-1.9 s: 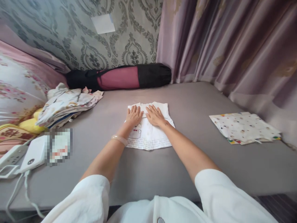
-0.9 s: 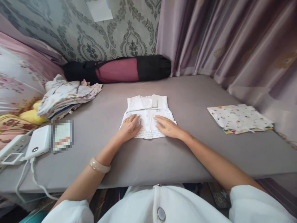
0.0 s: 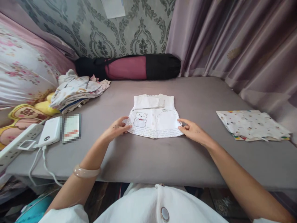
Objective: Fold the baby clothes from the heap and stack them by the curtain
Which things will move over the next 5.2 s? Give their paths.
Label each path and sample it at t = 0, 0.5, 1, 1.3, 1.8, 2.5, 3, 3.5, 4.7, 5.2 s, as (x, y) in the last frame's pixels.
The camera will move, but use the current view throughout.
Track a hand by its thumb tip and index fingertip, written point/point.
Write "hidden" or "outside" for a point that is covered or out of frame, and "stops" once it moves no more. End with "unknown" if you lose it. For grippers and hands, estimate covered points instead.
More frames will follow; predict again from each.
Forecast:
white baby shirt with bear print: (155, 116) (154, 115) (155, 105) (154, 103) stops
left hand: (133, 126)/(131, 119) (133, 122)/(134, 121) (134, 104)/(137, 103) (136, 98)/(138, 98) (140, 95)/(140, 96) (141, 104)/(139, 100) (153, 102)/(154, 99) (146, 100)/(144, 97) (147, 100)/(146, 95) (152, 102)/(152, 98)
right hand: (179, 128)/(176, 121) (178, 124)/(174, 123) (173, 117)/(171, 106) (170, 112)/(169, 100) (167, 104)/(167, 97) (169, 104)/(172, 99) (156, 103)/(155, 98) (161, 100)/(163, 96) (159, 99)/(158, 94) (154, 103)/(153, 98)

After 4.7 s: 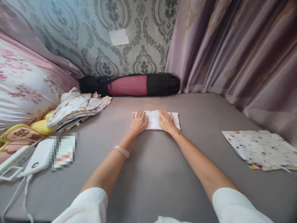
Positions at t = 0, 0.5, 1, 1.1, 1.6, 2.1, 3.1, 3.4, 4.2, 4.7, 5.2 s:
left hand: (147, 118)/(146, 112) (152, 120)/(153, 116) (152, 116)/(152, 112) (153, 117)/(153, 113) (153, 117)/(152, 113) (152, 118)/(150, 114) (145, 117)/(140, 113) (143, 116)/(137, 113) (139, 116)/(133, 113) (145, 118)/(140, 114) (154, 120)/(151, 115)
right hand: (160, 117)/(159, 112) (155, 121)/(153, 115) (157, 118)/(156, 111) (156, 119)/(155, 113) (157, 118)/(157, 112) (158, 119)/(159, 113) unknown

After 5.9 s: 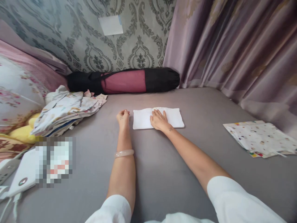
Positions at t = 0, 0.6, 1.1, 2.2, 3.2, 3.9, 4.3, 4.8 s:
white baby shirt with bear print: (158, 118) (158, 118) (158, 118) (158, 118) (158, 118) (162, 108) (166, 117) (163, 128)
left hand: (126, 110)/(128, 111) (125, 111)/(127, 110) (124, 111)/(126, 110) (151, 115)/(147, 111) (143, 113)/(143, 111) (143, 103)/(144, 100) (142, 117)/(146, 115) (141, 139)/(148, 137)
right hand: (151, 116)/(152, 111) (140, 116)/(143, 109) (131, 119)/(133, 113) (167, 115)/(168, 111) (171, 114)/(168, 110) (179, 103)/(175, 101) (185, 115)/(179, 114) (188, 135)/(178, 133)

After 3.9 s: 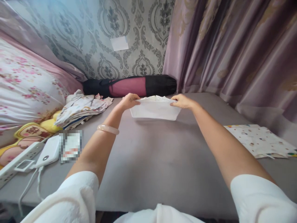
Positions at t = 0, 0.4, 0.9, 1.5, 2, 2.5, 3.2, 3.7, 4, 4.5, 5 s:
white baby shirt with bear print: (155, 108) (158, 116) (156, 126) stops
left hand: (140, 104)/(141, 102) (139, 116)/(142, 115) (136, 135)/(143, 134) (155, 121)/(155, 116) (153, 122)/(148, 117) (145, 120)/(141, 115) (154, 122)/(154, 118) (154, 122)/(153, 117) (148, 119)/(149, 115) (154, 123)/(151, 117) (150, 121)/(145, 117)
right hand: (171, 105)/(169, 104) (176, 116)/(171, 115) (179, 134)/(170, 132) (158, 122)/(156, 116) (161, 122)/(163, 117) (169, 120)/(171, 114) (157, 122)/(157, 116) (157, 122)/(156, 116) (152, 125)/(152, 118) (158, 123)/(159, 117) (161, 121)/(163, 116)

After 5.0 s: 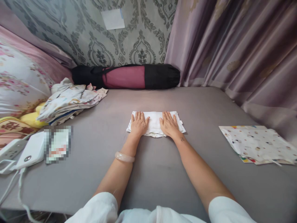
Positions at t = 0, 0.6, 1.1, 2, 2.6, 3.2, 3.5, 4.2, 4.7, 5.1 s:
left hand: (148, 118)/(143, 112) (146, 118)/(140, 113) (141, 117)/(136, 112) (154, 119)/(149, 111) (153, 121)/(150, 114) (154, 119)/(153, 114) (152, 118)/(150, 114) (150, 121)/(148, 115) (134, 123)/(131, 119) (128, 121)/(128, 116)
right hand: (161, 119)/(163, 112) (165, 119)/(168, 113) (169, 118)/(173, 112) (158, 120)/(160, 112) (156, 122)/(157, 115) unknown

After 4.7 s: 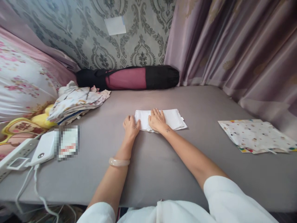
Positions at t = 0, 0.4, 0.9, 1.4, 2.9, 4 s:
left hand: (138, 121)/(135, 117) (133, 119)/(132, 115) (129, 118)/(129, 114) (138, 121)/(142, 115) (150, 125)/(149, 119) unknown
right hand: (149, 117)/(151, 110) (144, 118)/(147, 111) (136, 118)/(139, 111) (144, 117)/(144, 111) (167, 117)/(169, 112) (177, 119)/(177, 120)

